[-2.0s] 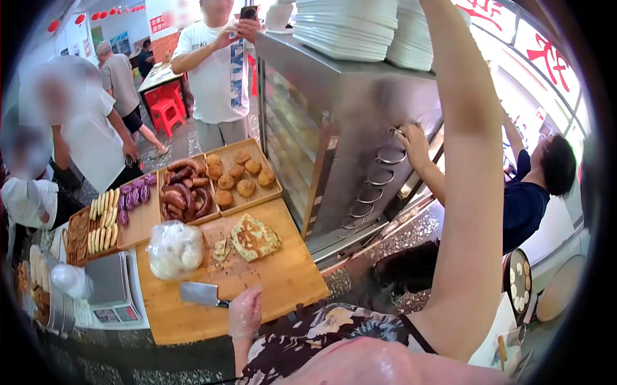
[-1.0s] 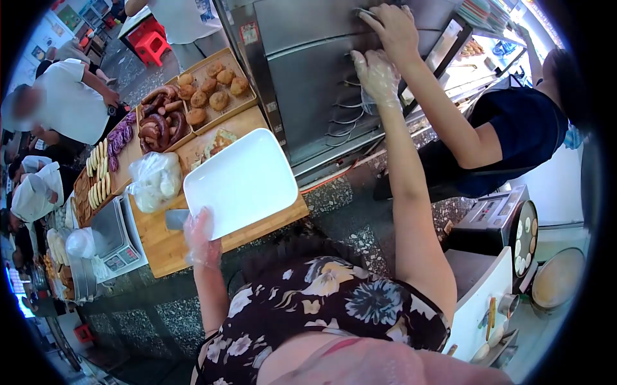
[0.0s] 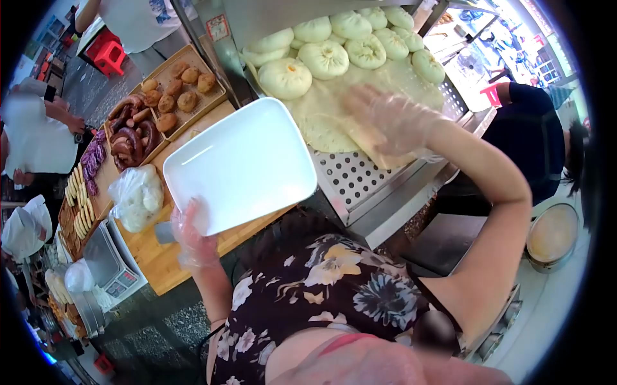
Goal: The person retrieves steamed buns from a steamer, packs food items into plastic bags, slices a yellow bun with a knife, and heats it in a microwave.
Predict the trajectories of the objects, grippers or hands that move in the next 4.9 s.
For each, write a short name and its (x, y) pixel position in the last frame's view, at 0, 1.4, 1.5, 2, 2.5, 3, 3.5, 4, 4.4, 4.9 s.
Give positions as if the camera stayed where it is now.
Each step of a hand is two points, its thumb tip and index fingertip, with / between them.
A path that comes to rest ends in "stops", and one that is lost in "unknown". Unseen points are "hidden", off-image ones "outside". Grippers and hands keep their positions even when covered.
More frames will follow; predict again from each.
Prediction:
white rectangular plate: (239, 166) (250, 153) (260, 150) (256, 138) (214, 156) (180, 182) (96, 263) (81, 273) (91, 277) (95, 257)
perforated metal steamer drawer: (362, 120) (362, 120) (362, 120) (362, 120) (364, 112) (294, 55) (199, 151) hidden hidden hidden
beige steamer liner cloth: (362, 116) (405, 151) (405, 151) (405, 151) (405, 151) hidden hidden hidden hidden hidden
white steamed bun: hidden (341, 54) (309, 81) (286, 125) (230, 146) (197, 163) (97, 251) (80, 264) (96, 269) (102, 251)
white steamed bun: hidden hidden hidden (329, 27) (179, 177) (172, 196) (101, 268) (86, 275) (97, 271) (99, 251)
left hand: (200, 207)/(193, 193) (202, 196)/(197, 180) (213, 193)/(205, 171) (213, 194)/(210, 155) (177, 220)/(171, 183) (164, 248)/(150, 217) (104, 299)/(92, 284) (87, 301)/(80, 290) (92, 301)/(88, 287) (86, 308)/(86, 301)
right hand: (377, 125)/(352, 93) (348, 81)/(318, 52) (338, 62)/(309, 30) (301, 30)/(293, 7) (424, 195)/(433, 138) (313, 45)/(334, 21) (172, 220)/(174, 223) (143, 249)/(147, 249) (90, 263)/(93, 262) (95, 255)/(98, 250)

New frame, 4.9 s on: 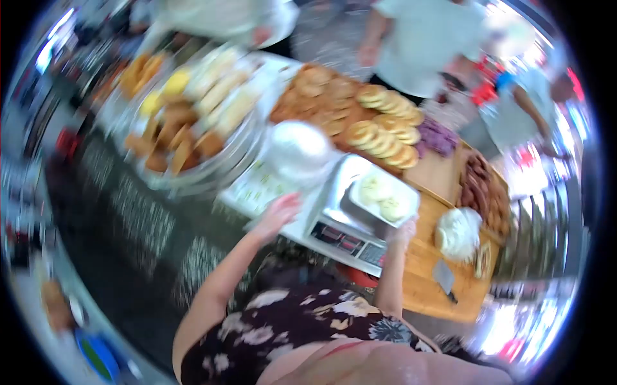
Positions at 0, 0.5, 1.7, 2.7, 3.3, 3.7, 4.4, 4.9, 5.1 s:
white rectangular plate: (384, 198) (376, 192) (378, 169) stops
white steamed bun: (393, 207) (385, 196) (381, 180) stops
white steamed bun: (373, 191) (364, 185) (364, 161) stops
plastic-wrapped long yellow bun: (222, 94) (222, 94) (222, 94) (231, 85) (232, 83) (222, 77) (278, 93) (382, 121) (390, 127)
left hand: (298, 209)/(299, 196) (244, 165)/(247, 156) (224, 69)/(215, 65) (235, 82)/(228, 75) (220, 92)/(223, 76) (209, 96)/(208, 71) (259, 98)/(262, 96) (385, 111)/(376, 102) (397, 128)/(392, 122)
right hand: (410, 212)/(406, 207) (407, 201)/(398, 201) (403, 171)/(400, 171) (301, 119)/(298, 119) (245, 72)/(252, 74) (227, 67)/(247, 66) (275, 75)/(274, 78) (398, 108)/(382, 109) (415, 122)/(400, 119)

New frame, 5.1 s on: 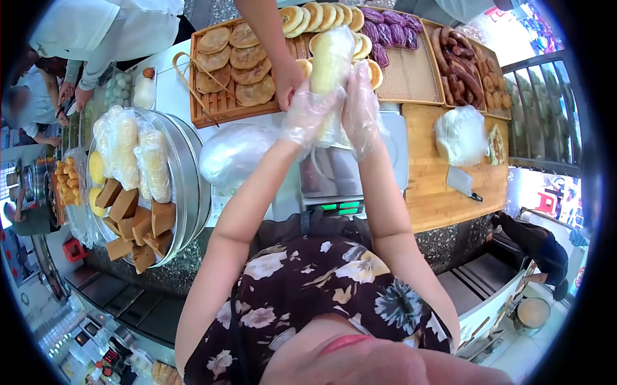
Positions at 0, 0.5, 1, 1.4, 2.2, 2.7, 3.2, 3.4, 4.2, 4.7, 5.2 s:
white rectangular plate: (337, 130) (337, 130) (337, 130) (337, 130) (337, 130) (337, 130) (337, 130) (337, 130) (296, 75) (296, 64) (296, 64)
white steamed bun: (351, 136) (351, 136) (351, 136) (351, 136) (351, 136) (329, 88) (331, 84) (328, 84) (309, 73) stops
plastic-wrapped long yellow bun: (330, 82) (320, 56) (329, 56) (326, 71) (327, 67) (314, 54) (318, 54) (316, 53) (297, 48) (301, 43) (301, 43)
left hand: (340, 89)/(328, 72) (323, 66)/(314, 61) (337, 68)/(327, 64) (331, 76)/(320, 72) (305, 82)/(319, 57) (342, 99)/(320, 78) (339, 85)/(318, 67) (333, 95)/(320, 74) (294, 90)/(295, 83) (309, 103)/(305, 97) (202, 176)/(203, 167)
right hand: (364, 66)/(338, 62) (396, 117)/(384, 118) (390, 117)/(380, 119) (390, 117)/(382, 118) (350, 69)/(353, 53) (337, 76)/(337, 52) (341, 74)/(338, 55) (339, 73)/(336, 58) (321, 56)/(325, 44) (363, 72)/(366, 66) (342, 152)/(341, 148)

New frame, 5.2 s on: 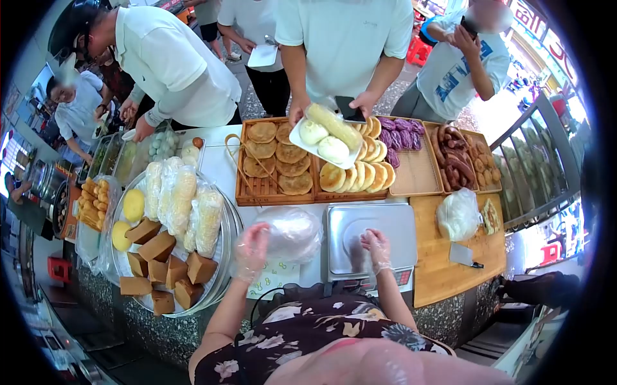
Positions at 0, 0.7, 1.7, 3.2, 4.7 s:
left hand: (266, 235)/(268, 227) (234, 235)/(236, 225) (240, 234)/(238, 227) (241, 232)/(239, 226) (242, 222)/(228, 209)
right hand: (368, 232)/(366, 230) (337, 242)/(335, 240) (331, 249)/(330, 245) (320, 253)/(318, 250) (267, 280)/(273, 277)

